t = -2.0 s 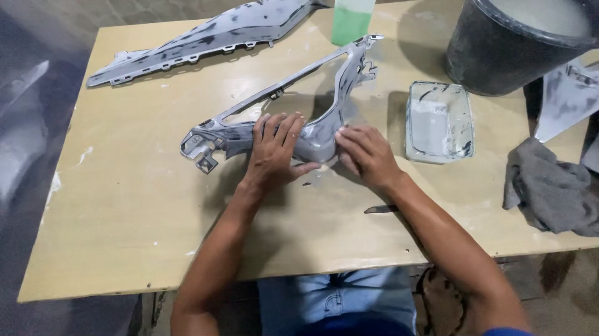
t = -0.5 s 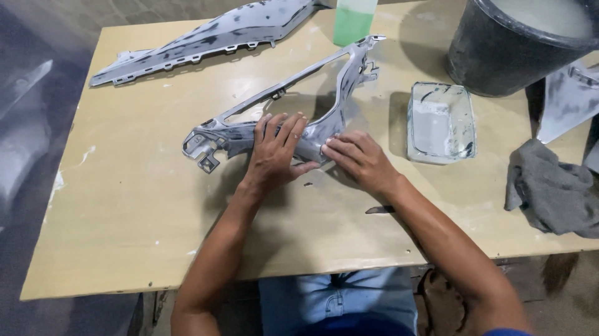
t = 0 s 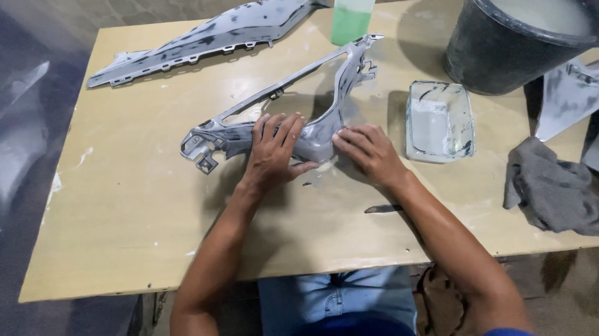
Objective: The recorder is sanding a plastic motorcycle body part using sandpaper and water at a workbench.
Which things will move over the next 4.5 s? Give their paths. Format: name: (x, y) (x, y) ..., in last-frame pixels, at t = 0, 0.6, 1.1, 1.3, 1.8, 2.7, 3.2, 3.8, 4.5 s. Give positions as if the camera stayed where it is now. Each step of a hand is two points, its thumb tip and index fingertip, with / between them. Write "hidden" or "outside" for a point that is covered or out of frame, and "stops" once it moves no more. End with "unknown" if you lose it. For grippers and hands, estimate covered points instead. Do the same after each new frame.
small piece of sandpaper: (337, 135) (320, 148) (324, 147) (334, 138) (315, 152) (321, 148) (341, 132) (319, 146) hidden
right hand: (341, 150)/(333, 140) (325, 164)/(320, 154) (331, 161)/(326, 151) (338, 155)/(331, 145) (320, 166)/(314, 157) (326, 161)/(321, 152) (344, 147)/(339, 136) (323, 160)/(318, 151) (327, 165)/(321, 140)

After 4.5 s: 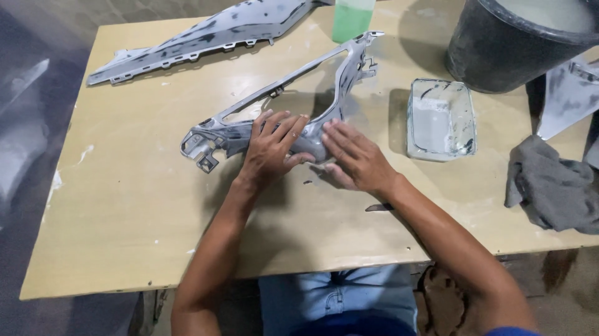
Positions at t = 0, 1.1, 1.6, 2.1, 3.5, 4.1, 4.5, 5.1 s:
right hand: (327, 164)/(321, 138) (327, 156)/(322, 124) (324, 177)/(313, 147) (330, 147)/(324, 116) (334, 148)/(327, 121) (327, 170)/(314, 149) (336, 159)/(323, 142) (331, 159)/(320, 138)

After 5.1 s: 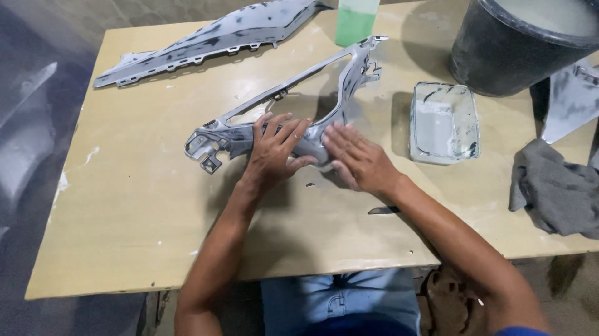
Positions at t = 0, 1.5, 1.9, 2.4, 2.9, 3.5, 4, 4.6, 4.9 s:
small piece of sandpaper: hidden hidden hidden hidden hidden (313, 145) (320, 140) (329, 134) (319, 145)
right hand: (333, 161)/(322, 140) (319, 166)/(313, 134) (327, 147)/(326, 114) (316, 163)/(317, 126) (326, 157)/(323, 125) (318, 178)/(312, 148) (342, 143)/(337, 117) (341, 150)/(325, 139) (332, 157)/(319, 148)

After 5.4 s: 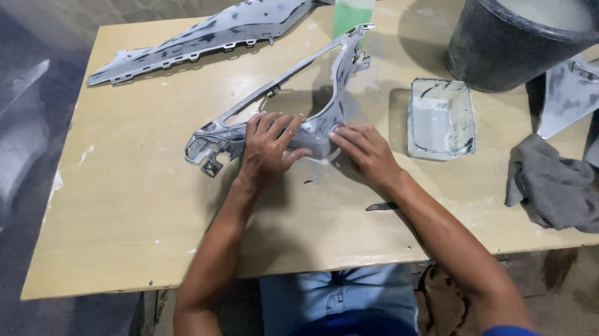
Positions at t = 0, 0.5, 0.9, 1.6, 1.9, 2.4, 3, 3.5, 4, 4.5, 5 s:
small piece of sandpaper: (333, 132) (347, 120) (344, 123) (342, 125) (328, 138) (347, 121) (328, 139) (344, 120) (328, 131) (313, 142) (342, 129)
right hand: (336, 148)/(329, 135) (350, 137)/(340, 128) (345, 141)/(337, 130) (345, 142)/(335, 133) (337, 150)/(325, 140) (350, 140)/(341, 128) (337, 151)/(325, 140) (344, 137)/(339, 122) (326, 163)/(320, 130) (324, 168)/(314, 144) (349, 147)/(342, 134)

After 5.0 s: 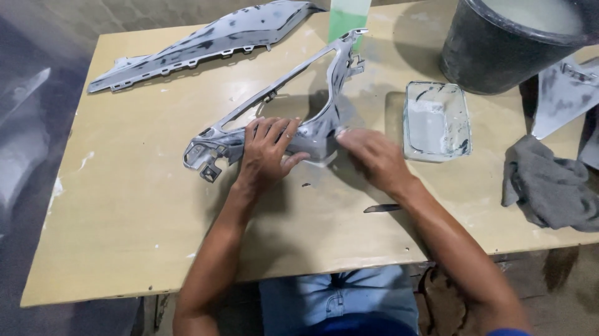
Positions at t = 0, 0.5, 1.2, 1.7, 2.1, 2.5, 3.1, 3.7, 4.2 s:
left hand: (308, 154)/(301, 118) (308, 154)/(302, 118) (310, 156)/(302, 120) (309, 156)/(302, 119) (309, 153)/(303, 119) (309, 153)/(302, 119) (306, 150)/(301, 119) (288, 147)/(271, 114) (310, 151)/(300, 115)
right hand: (346, 149)/(339, 137) (425, 127)/(414, 124) (349, 125)/(333, 116) (324, 160)/(313, 129) (334, 162)/(313, 147) (329, 163)/(313, 145) (333, 157)/(319, 136) (332, 150)/(325, 125) (333, 146)/(326, 121)

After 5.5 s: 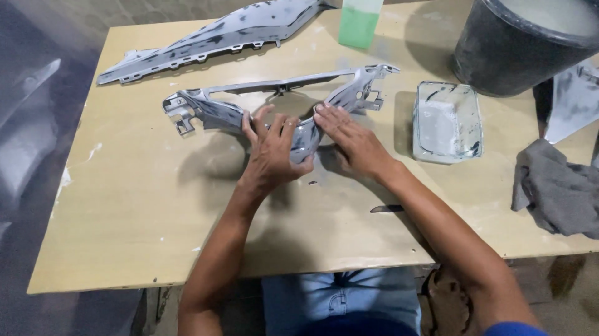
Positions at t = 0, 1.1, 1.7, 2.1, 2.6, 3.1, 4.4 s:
gray triangular motorcycle fairing with a large opening: (301, 128) (294, 129) (293, 130) (294, 130) (291, 129) (284, 131) (309, 129)
left hand: (309, 158)/(299, 120) (305, 153)/(296, 118) (311, 149)/(286, 120) (309, 148)/(286, 121) (308, 150)/(285, 119) (297, 156)/(276, 123) (275, 131)/(275, 101)
right hand: (337, 143)/(313, 115) (352, 133)/(337, 102) (353, 130)/(337, 96) (346, 126)/(331, 102) (364, 125)/(350, 92) (363, 131)/(358, 107) (324, 167)/(313, 158)

